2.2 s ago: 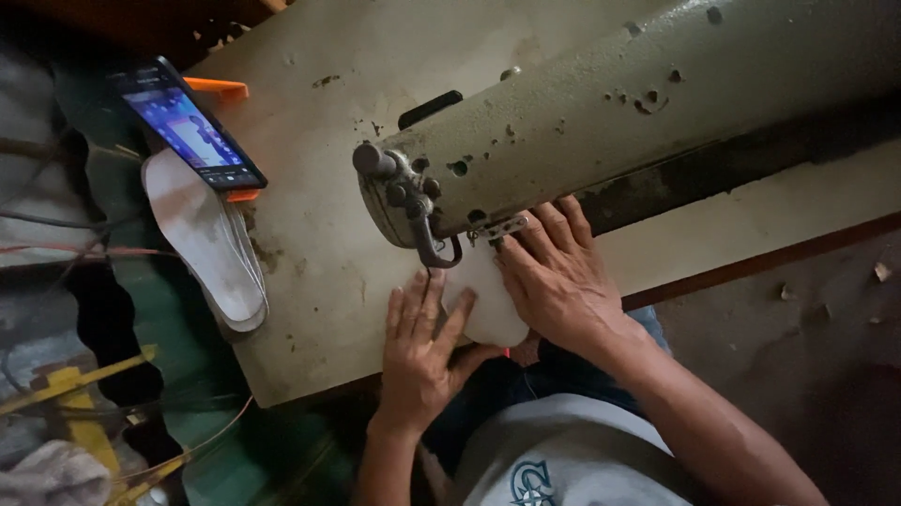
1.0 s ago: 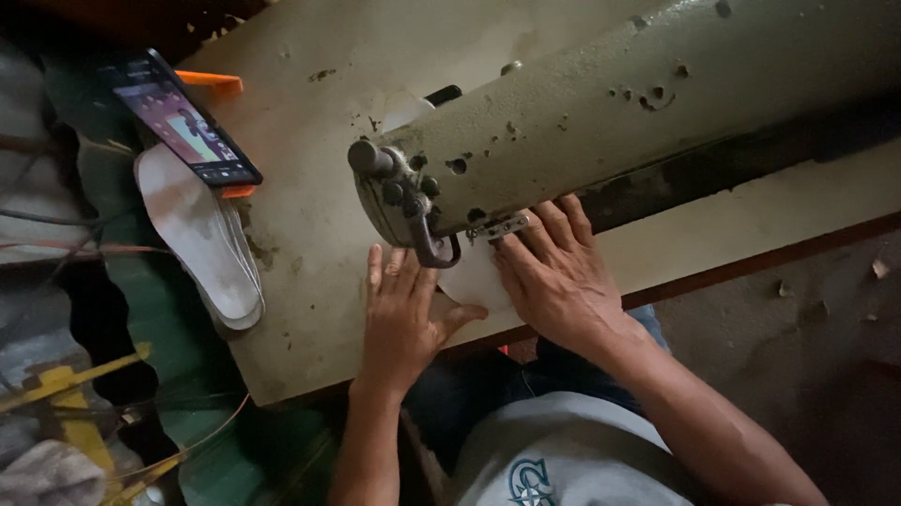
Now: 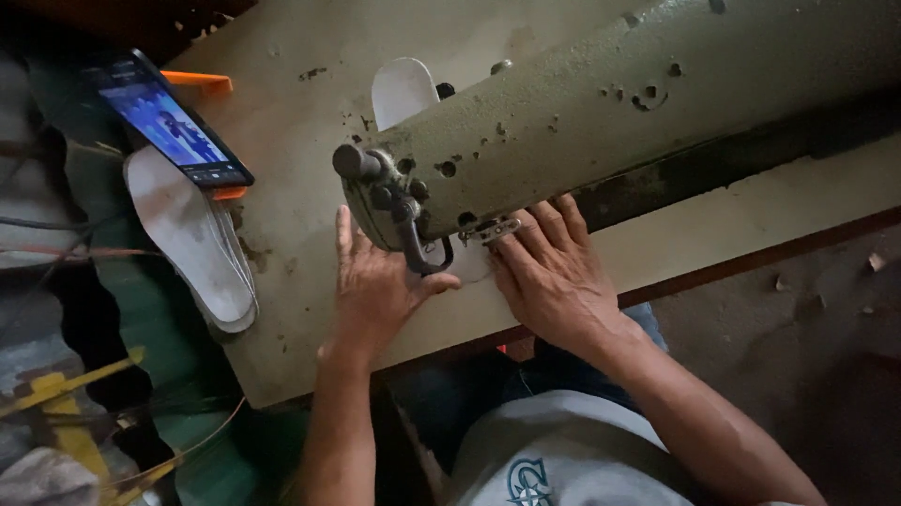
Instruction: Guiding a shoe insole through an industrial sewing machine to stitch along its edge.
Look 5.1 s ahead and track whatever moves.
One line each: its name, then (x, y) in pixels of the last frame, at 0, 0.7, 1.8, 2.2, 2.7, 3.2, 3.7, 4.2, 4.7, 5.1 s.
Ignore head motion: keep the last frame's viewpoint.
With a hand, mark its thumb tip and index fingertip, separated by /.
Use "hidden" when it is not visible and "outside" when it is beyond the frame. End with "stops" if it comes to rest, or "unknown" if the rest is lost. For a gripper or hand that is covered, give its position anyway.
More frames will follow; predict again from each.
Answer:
white shoe insole: (425, 171) (414, 146) (422, 287) (449, 290) (458, 284) (472, 271) (465, 255) (443, 217) (434, 198) (431, 186)
left hand: (450, 284)/(412, 236) (450, 254)/(417, 200) (511, 363)/(474, 298) (512, 383)/(500, 317) (465, 352)/(464, 304) (483, 346)/(462, 298) (483, 337)/(451, 280) (477, 321)/(436, 252) (472, 302)/(430, 246) (459, 294)/(418, 238)
right hand: (495, 259)/(498, 244) (490, 265)/(489, 232) (496, 252)/(506, 237) (506, 252)/(506, 238) (519, 259)/(501, 244) (522, 253)/(506, 243) (516, 261)/(496, 235) (510, 259)/(491, 231) stops

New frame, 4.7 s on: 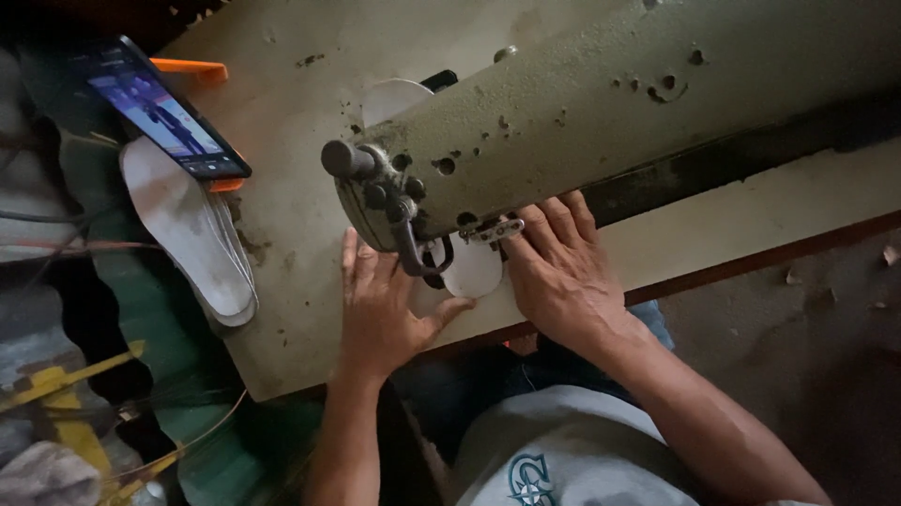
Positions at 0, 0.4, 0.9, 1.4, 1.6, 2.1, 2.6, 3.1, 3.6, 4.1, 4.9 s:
white shoe insole: (436, 191) (433, 179) (429, 164) (423, 151) (419, 150) (387, 148) (354, 194) (445, 285) (483, 290) (485, 272) (474, 250)
left hand: (475, 300)/(432, 241) (462, 291)/(420, 233) (467, 278)/(424, 193) (458, 264)/(408, 177) (452, 265)/(401, 177) (453, 256)/(386, 162) (450, 295)/(391, 228) (555, 399)/(519, 320) (474, 339)/(450, 280) (491, 352)/(456, 270) (485, 336)/(440, 246)

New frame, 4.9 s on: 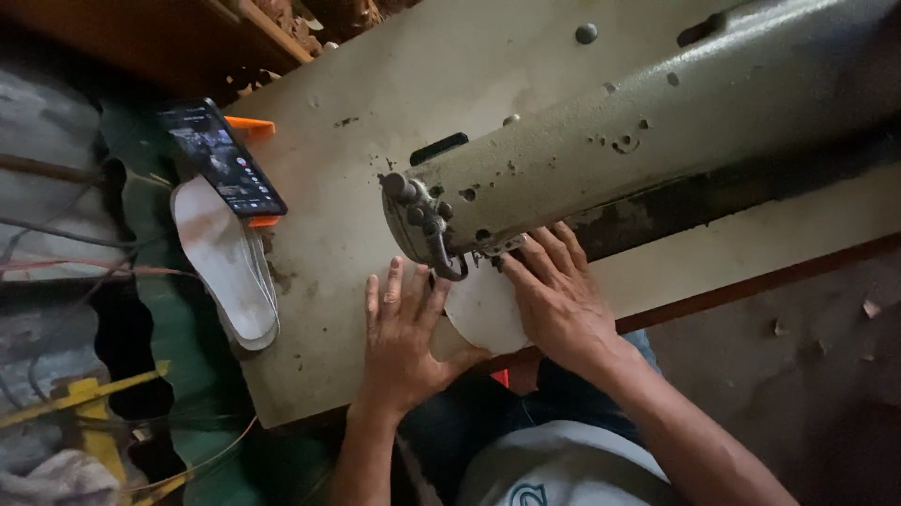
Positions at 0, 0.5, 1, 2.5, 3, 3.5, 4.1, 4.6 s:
white shoe insole: (479, 278) (465, 250) (452, 238) (435, 198) (458, 203) (461, 175) (371, 213) (461, 294)
left hand: (488, 356)/(449, 273) (487, 340)/(436, 260) (477, 322)/(427, 247) (451, 286)/(423, 206) unknown
right hand: (524, 290)/(504, 263) (516, 282)/(498, 260) (516, 283)/(499, 258) (511, 283)/(497, 257) (506, 310)/(495, 260) (494, 285)/(495, 232) (496, 270)/(500, 230) (503, 265)/(496, 240)

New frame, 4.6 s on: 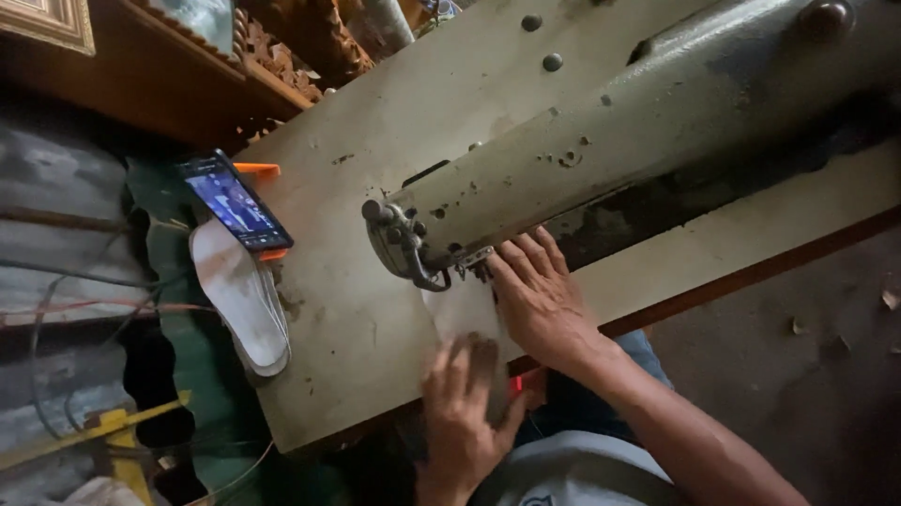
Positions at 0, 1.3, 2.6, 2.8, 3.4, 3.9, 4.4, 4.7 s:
white shoe insole: (462, 312) (479, 315) (470, 293) (456, 273) (443, 254) (436, 241) (432, 227) (430, 222)
left hand: (525, 394)/(491, 338) (513, 392)/(475, 327) (493, 370)/(451, 304) (485, 362)/(442, 289) (441, 300)/(430, 269) (432, 279)/(426, 248) (423, 276)/(411, 233) (420, 261)/(405, 218)
right hand: (500, 282)/(491, 259) (504, 284)/(502, 272) (498, 285)/(502, 280) (504, 290)/(493, 271) (504, 290)/(495, 277) (505, 288)/(494, 275) (506, 292)/(498, 280) (502, 292)/(493, 273)

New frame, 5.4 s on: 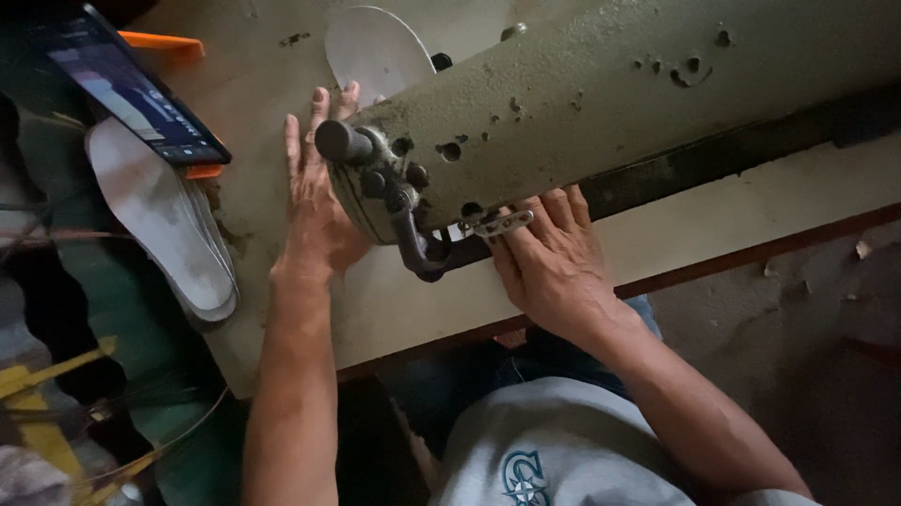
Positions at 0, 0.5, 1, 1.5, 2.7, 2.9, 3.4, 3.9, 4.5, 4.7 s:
white shoe insole: (405, 115) (369, 124) (385, 278) (480, 284) (477, 258) (472, 247) (463, 235) (444, 199) (438, 176) (434, 172)
left hand: (399, 181)/(384, 114) (397, 178)/(328, 115) (450, 345)/(414, 297) (523, 372)/(499, 316) (515, 343)/(479, 263) (503, 333)/(456, 251) (503, 324)/(443, 239) (494, 309)/(440, 232) (495, 290)/(430, 222) (495, 284)/(426, 220)
right hand: (491, 243)/(499, 221) (494, 237)/(495, 208) (503, 240)/(505, 215) (508, 237)/(512, 226) (505, 239)/(508, 229) (504, 240)/(509, 230) (505, 239)/(505, 226) stops

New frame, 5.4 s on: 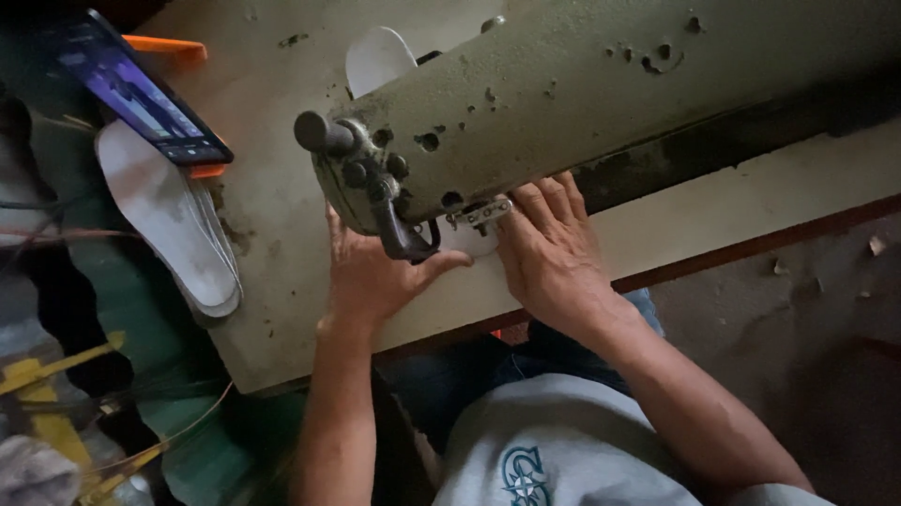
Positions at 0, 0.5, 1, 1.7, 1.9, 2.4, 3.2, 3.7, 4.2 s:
white shoe insole: (418, 145) (408, 127) (398, 111) (393, 262) (459, 271) (477, 269) (471, 247) (467, 237) (460, 224)
left hand: (481, 253)/(420, 190) (477, 235)/(401, 155) (443, 216)/(378, 150) (489, 328)/(442, 259) (552, 344)/(505, 274) (452, 277)/(432, 244) (446, 254)/(427, 236) (433, 243)/(403, 223) (428, 224)/(391, 195)

